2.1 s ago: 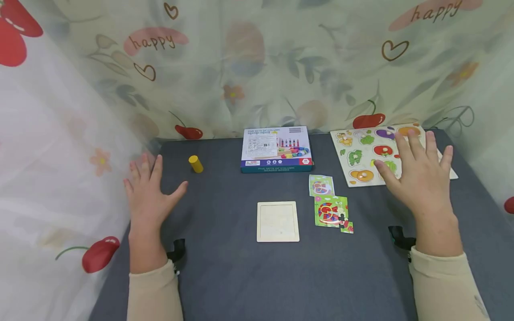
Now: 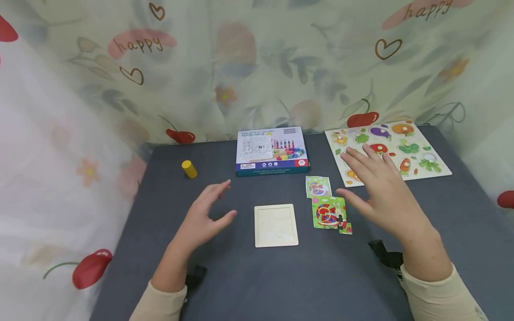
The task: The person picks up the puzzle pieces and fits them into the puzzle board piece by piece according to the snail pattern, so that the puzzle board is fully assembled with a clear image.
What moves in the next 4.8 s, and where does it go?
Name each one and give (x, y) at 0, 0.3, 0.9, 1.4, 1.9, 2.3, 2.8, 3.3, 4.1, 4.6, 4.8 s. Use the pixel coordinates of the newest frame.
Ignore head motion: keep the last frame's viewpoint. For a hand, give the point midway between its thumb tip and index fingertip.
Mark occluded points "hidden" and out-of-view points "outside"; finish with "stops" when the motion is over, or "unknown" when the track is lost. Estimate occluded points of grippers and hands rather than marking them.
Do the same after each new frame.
green corner puzzle piece with pink flower: (317, 202) (317, 202) (317, 202) (317, 202) (317, 202) (317, 202) (317, 200) (317, 201) (323, 187) (322, 179) (318, 180)
left hand: (235, 195) (249, 205) (256, 216) (259, 222) stops
right hand: (337, 175) (328, 179) (312, 189) (311, 197) (316, 200) (315, 201) (316, 202) (317, 201) (323, 189) (324, 184) (320, 185)

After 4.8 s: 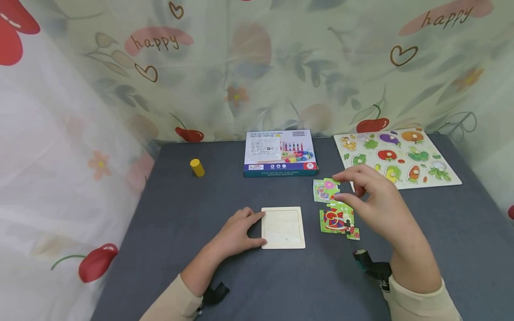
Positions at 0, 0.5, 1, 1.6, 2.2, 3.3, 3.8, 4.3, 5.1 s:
green corner puzzle piece with pink flower: (330, 185) (304, 193) (285, 200) (270, 210) (269, 213) stops
right hand: (331, 190) (306, 198) (287, 202) (271, 209) (269, 212) (271, 216) (271, 215) (272, 211) (291, 198)

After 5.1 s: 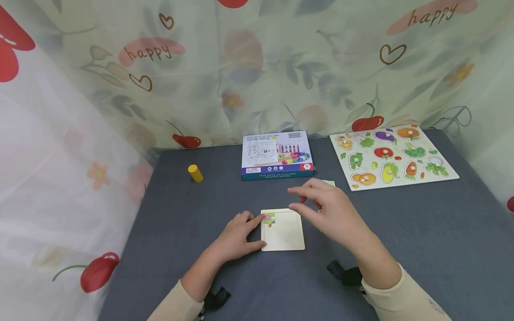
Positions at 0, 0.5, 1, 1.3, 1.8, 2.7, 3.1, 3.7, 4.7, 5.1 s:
green edge puzzle piece with white spots: (334, 206) (334, 206) (334, 206) (334, 206) (334, 206) (334, 206) (333, 204) (338, 194) (305, 201) (285, 210)
right hand: (288, 199) (309, 187) (332, 174) (342, 173) (339, 183) (330, 204) (330, 205) (334, 195) (306, 202) (285, 209)

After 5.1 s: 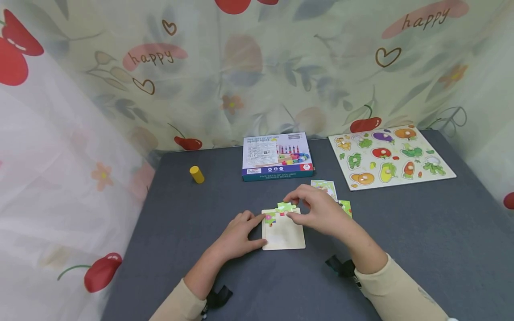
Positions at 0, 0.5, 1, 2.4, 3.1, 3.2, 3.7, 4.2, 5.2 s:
right hand: (285, 208) (281, 213) (279, 215) (279, 215) (294, 200) (299, 198) (322, 188) (349, 182) (342, 205)

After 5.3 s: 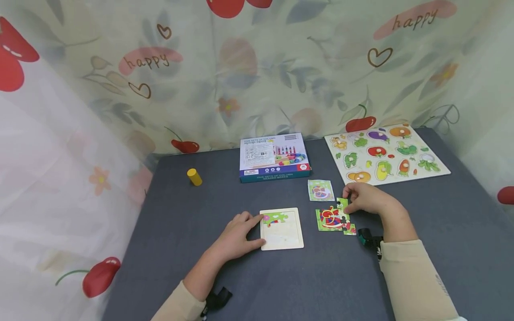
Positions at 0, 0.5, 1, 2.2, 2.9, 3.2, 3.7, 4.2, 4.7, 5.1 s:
light green corner puzzle piece: (343, 204) (342, 204) (346, 187) (303, 194) (289, 211) (289, 214) stops
right hand: (340, 203) (340, 203) (346, 189) (303, 194) (289, 207) (289, 210) (290, 212) (289, 216) (287, 218) (285, 217)

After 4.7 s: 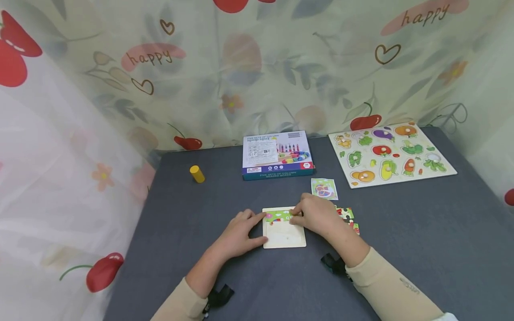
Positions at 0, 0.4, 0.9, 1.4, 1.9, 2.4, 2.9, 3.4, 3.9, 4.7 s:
right hand: (289, 216) (287, 216) (285, 211) (295, 201) (310, 193) (323, 197) (328, 206) (326, 212) (326, 213) (323, 200)

